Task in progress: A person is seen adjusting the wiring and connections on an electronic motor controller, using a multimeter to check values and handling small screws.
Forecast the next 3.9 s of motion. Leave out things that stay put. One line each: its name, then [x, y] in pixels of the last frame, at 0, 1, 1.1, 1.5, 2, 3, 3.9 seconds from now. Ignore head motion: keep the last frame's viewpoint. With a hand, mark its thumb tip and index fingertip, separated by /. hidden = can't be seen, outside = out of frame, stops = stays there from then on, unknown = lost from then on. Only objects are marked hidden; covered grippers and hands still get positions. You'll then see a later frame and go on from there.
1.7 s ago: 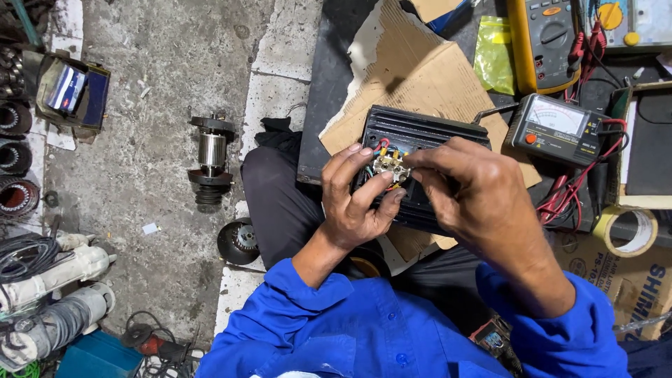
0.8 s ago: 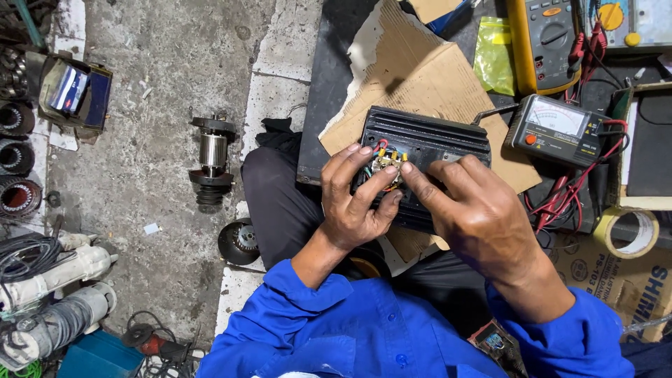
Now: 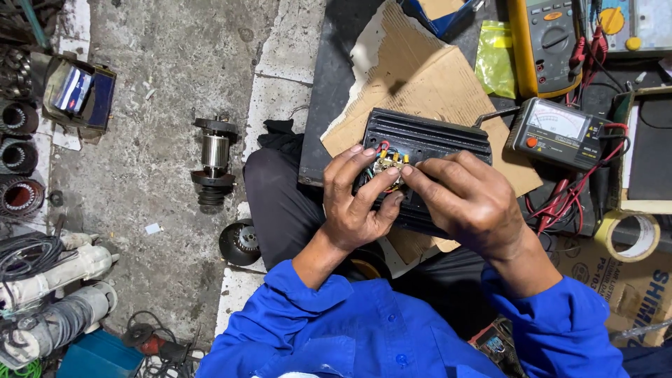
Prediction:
left hand: [401, 195]/[398, 170] [395, 195]/[378, 172] [396, 195]/[379, 173] [396, 193]/[379, 175] [396, 193]/[379, 175] [405, 193]/[386, 173] [397, 190]/[372, 154]
right hand: [419, 175]/[407, 176] [391, 158]/[392, 159] [391, 157]/[393, 161] [392, 154]/[404, 162] [404, 160]/[399, 165] [483, 171]/[481, 168] [387, 162]/[392, 160]

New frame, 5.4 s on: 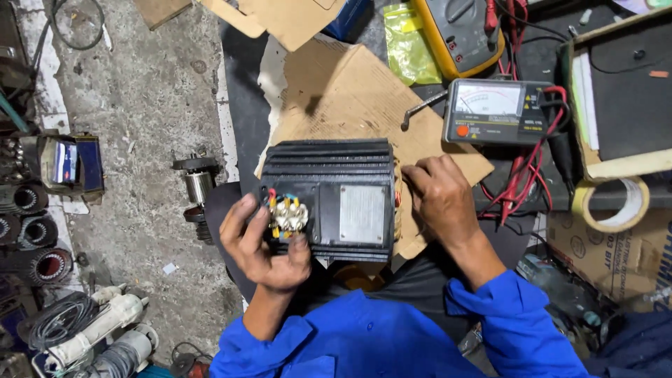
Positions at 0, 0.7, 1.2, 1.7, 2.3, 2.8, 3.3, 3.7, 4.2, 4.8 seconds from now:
left hand: [304, 239]/[267, 210] [294, 235]/[264, 211] [285, 243]/[252, 215] [277, 252]/[244, 224] [277, 254]/[246, 223] [276, 255]/[244, 224] [275, 254]/[245, 225] [277, 253]/[244, 224] [275, 255]/[245, 224] [286, 252]/[246, 223]
right hand: [411, 175]/[406, 173] [423, 174]/[411, 169] [318, 235]/[311, 234] [280, 227]/[274, 229] [280, 233]/[279, 225] [275, 230]/[274, 229] [283, 228]/[304, 229] [279, 228]/[292, 219] [285, 238]/[293, 235] [287, 227]/[278, 220]

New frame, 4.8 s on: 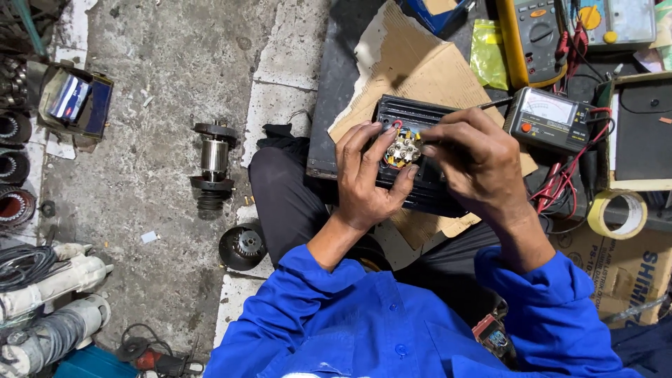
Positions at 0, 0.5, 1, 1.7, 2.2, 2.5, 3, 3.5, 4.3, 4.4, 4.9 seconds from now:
right hand: [426, 143]/[422, 134] [422, 141]/[420, 133] [434, 146]/[425, 139] [423, 140]/[427, 139] [427, 141]/[429, 142] [422, 133]/[431, 146] [422, 139]/[430, 141] [421, 140]/[427, 142] stops

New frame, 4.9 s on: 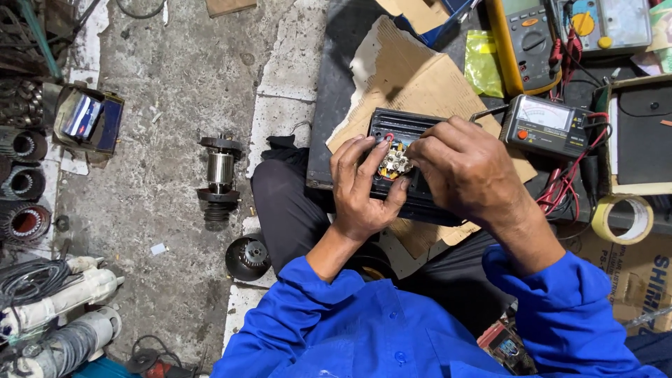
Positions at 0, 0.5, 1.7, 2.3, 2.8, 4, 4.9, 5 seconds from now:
right hand: [412, 151]/[414, 155] [529, 134]/[527, 125] [421, 153]/[415, 150] [403, 148]/[393, 151] [400, 147]/[399, 149] [389, 157]/[408, 153] [388, 149]/[419, 155] [391, 147]/[413, 150]

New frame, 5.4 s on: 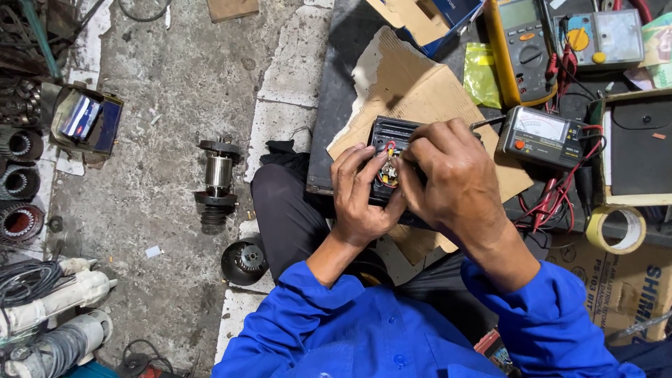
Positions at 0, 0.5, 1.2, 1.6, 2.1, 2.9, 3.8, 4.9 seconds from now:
left hand: [402, 182]/[383, 157] [405, 184]/[383, 156] [404, 185]/[383, 155] [402, 184]/[383, 156] [401, 184]/[384, 155] [408, 188]/[387, 158] [415, 187]/[393, 158] [422, 184]/[390, 155]
right hand: [399, 156]/[417, 161] [408, 152]/[404, 142] [403, 158]/[403, 158] [402, 152]/[411, 159] [397, 153]/[414, 168] [414, 163]/[411, 169] [473, 193]/[471, 191] [486, 175]/[486, 172]

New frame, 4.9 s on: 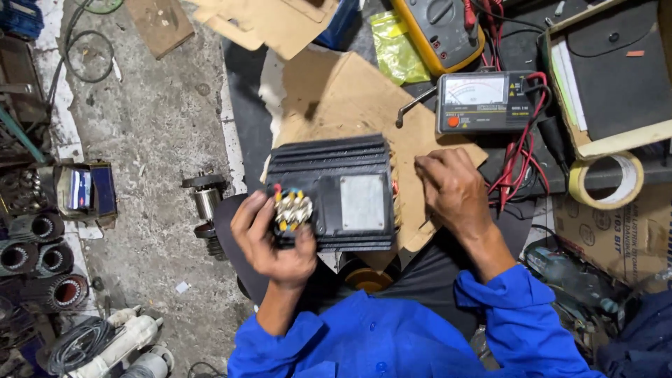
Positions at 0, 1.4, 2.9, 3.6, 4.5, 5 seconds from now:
black finned electric motor housing: [332, 194] [332, 194] [332, 194] [338, 196] [335, 127] [339, 132]
black analog meter with orange button and red leads: [486, 103] [491, 102] [523, 69] stops
left hand: [310, 227]/[271, 203] [303, 229]/[269, 209] [293, 231]/[265, 208] [287, 254]/[243, 211] [275, 91]/[250, 69] [274, 101]/[254, 83]
right hand: [419, 168]/[417, 165] [484, 148]/[494, 55] [430, 128]/[433, 94] [351, 252]/[385, 185] [332, 82]/[335, 60] [331, 91]/[332, 74]

